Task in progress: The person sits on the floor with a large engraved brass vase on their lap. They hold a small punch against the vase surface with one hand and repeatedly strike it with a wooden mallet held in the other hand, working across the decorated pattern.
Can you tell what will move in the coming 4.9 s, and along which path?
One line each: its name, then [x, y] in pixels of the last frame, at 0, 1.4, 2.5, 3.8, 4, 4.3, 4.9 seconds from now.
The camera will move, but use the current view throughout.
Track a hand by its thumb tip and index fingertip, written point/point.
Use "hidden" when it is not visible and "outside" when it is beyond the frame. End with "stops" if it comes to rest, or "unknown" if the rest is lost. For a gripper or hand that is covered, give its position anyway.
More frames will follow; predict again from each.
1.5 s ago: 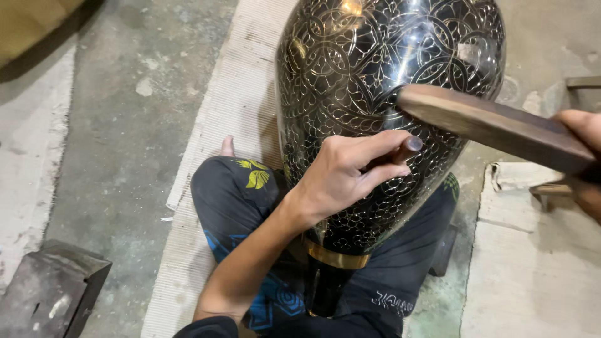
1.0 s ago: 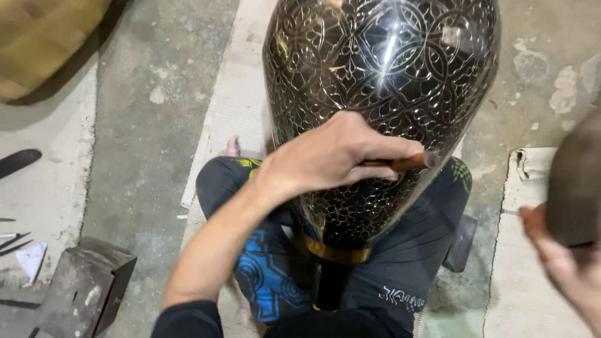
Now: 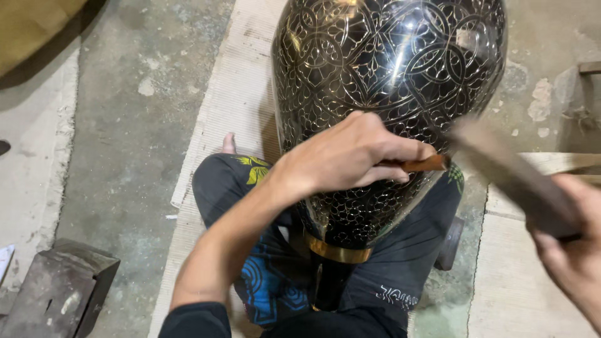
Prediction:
flat dark wooden mallet: [526, 186] [543, 127] [460, 218] [504, 142] [486, 159] [472, 144] [484, 167]
small orange-handled engraving punch: [418, 165] [376, 156] [401, 170] [388, 168] [369, 175] [360, 173] [368, 173]
left hand: [408, 183]/[432, 163] [384, 168]/[382, 140] [396, 187]/[421, 160] [387, 184]/[392, 153] [385, 182]/[382, 167] [379, 177]/[364, 165] [381, 178]/[381, 159]
right hand: [528, 217]/[537, 196] [533, 171]/[520, 124] [463, 254]/[480, 214] [548, 173]/[528, 131] [539, 169]/[513, 128] [546, 174]/[508, 127] [545, 194]/[529, 141]

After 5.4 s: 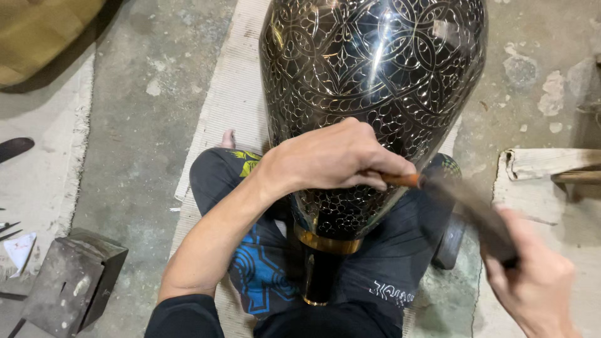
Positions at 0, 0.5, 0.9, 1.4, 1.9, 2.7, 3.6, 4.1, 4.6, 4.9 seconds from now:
flat dark wooden mallet: [484, 223] [481, 180] [453, 157] [471, 134] [465, 145] [484, 245] [460, 194] [500, 169] [476, 142] [485, 163]
small orange-handled engraving punch: [393, 178] [381, 165] [355, 166] [355, 162] [362, 159] [400, 184] [355, 158] [348, 168] [364, 166] [373, 167]
left hand: [388, 192]/[421, 177] [383, 179]/[393, 161] [368, 169]/[359, 163] [373, 165]/[363, 152] [366, 167]/[368, 146] [390, 196]/[424, 182] [380, 164]/[368, 146] [368, 168]/[353, 156] [373, 171]/[370, 162] [378, 172]/[383, 155]
right hand: [490, 249]/[505, 213] [533, 219]/[522, 167] [535, 176]/[490, 126] [543, 154]/[499, 100] [536, 177]/[502, 114] [473, 258]/[499, 237] [474, 233]/[484, 187] [516, 196]/[541, 143] [524, 191]/[528, 136] [518, 211]/[520, 156]

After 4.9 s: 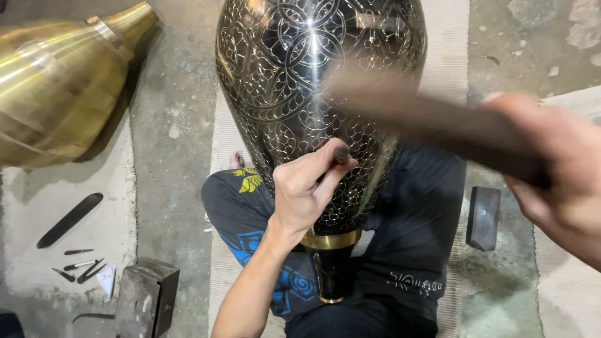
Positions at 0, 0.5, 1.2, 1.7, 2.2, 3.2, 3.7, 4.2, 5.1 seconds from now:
flat dark wooden mallet: [455, 127] [448, 175] [440, 220] [423, 205] [450, 231] [445, 138] [461, 108] [526, 144] [439, 202]
small orange-handled engraving punch: [339, 158] [373, 158] [388, 181] [386, 167] [387, 187] [332, 152] [348, 147] [372, 148] [387, 171]
left hand: [347, 161]/[343, 144] [367, 172]/[378, 153] [372, 189]/[407, 177] [371, 183]/[404, 164] [369, 187]/[404, 186] [351, 154]/[341, 140] [349, 157]/[348, 139] [373, 161]/[384, 134] [375, 182]/[404, 163]
right hand: [508, 170]/[486, 110] [474, 206]/[475, 166] [432, 240]/[451, 220] [420, 234]/[438, 201] [431, 232]/[459, 213] [488, 173]/[476, 130] [500, 148]/[494, 81] [492, 173]/[514, 134] [436, 234]/[450, 203]

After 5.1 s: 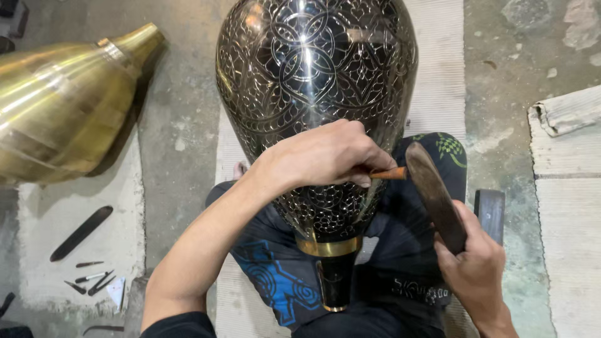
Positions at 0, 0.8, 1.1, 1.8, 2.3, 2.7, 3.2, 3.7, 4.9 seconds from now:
flat dark wooden mallet: [439, 205] [469, 226] [454, 216] [431, 159] [435, 146] [518, 111] [499, 191] [437, 213] [485, 208]
small orange-handled engraving punch: [383, 175] [390, 179] [385, 170] [325, 150] [324, 171] [367, 140] [386, 151] [386, 171] [390, 160]
left hand: [372, 186]/[399, 167] [370, 182]/[399, 176] [373, 181]/[399, 164] [347, 153]/[332, 134] [340, 156]/[338, 152] [365, 157]/[368, 128] [379, 162]/[400, 138] [373, 180]/[404, 162] [379, 173]/[404, 152]
right hand: [439, 237]/[450, 205] [439, 227]/[459, 214] [438, 228]/[454, 203] [460, 195]/[452, 141] [510, 155]/[470, 109] [511, 152]/[527, 99] [469, 203]/[487, 171] [433, 241]/[448, 210] [460, 220]/[492, 191]

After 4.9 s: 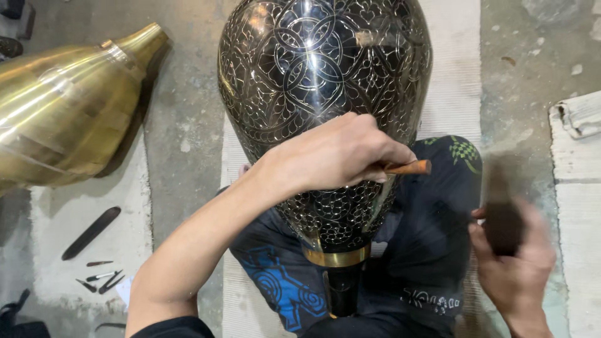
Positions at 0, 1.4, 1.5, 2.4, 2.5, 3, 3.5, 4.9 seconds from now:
flat dark wooden mallet: [502, 216] [486, 142] [535, 127] [523, 202] [523, 205] [487, 171] [472, 142] [510, 77]
small orange-handled engraving punch: [402, 168] [363, 146] [374, 145] [396, 153] [399, 158] [385, 144] [320, 136] [356, 122]
left hand: [390, 181]/[416, 159] [364, 159]/[369, 129] [373, 160]/[382, 129] [386, 169]/[418, 144] [387, 173]/[420, 147] [383, 160]/[404, 131] [342, 136]/[325, 121] [360, 143]/[359, 111]
right hand: [475, 228]/[511, 199] [530, 161]/[521, 113] [523, 166]/[547, 118] [461, 218]/[487, 203] [470, 218]/[488, 205] [505, 212]/[511, 164] [538, 177]/[494, 123] [542, 112]/[519, 51]

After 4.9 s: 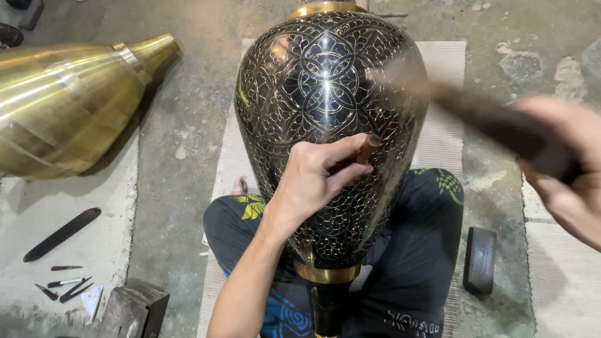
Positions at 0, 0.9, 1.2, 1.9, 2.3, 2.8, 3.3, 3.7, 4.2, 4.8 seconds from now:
flat dark wooden mallet: [498, 127] [484, 179] [439, 201] [507, 200] [501, 162] [469, 124] [447, 127] [421, 114] [473, 150] [488, 145]
small orange-handled engraving punch: [365, 150] [366, 144] [387, 155] [391, 162] [374, 151] [350, 152] [319, 160] [323, 158] [354, 152] [361, 153]
left hand: [367, 169]/[370, 141] [366, 158]/[375, 129] [377, 172]/[402, 145] [378, 175]/[405, 151] [373, 168]/[386, 136] [351, 162]/[348, 137] [345, 161]/[326, 144] [344, 160]/[329, 145] [356, 163]/[362, 133] [358, 171]/[366, 144]
right hand: [522, 159]/[506, 107] [489, 216]/[496, 170] [457, 241]/[459, 192] [466, 223]/[491, 201] [499, 187]/[513, 135] [523, 158]/[479, 102] [528, 125]/[468, 97] [505, 126]/[435, 82] [519, 181]/[492, 132] [517, 175]/[519, 119]

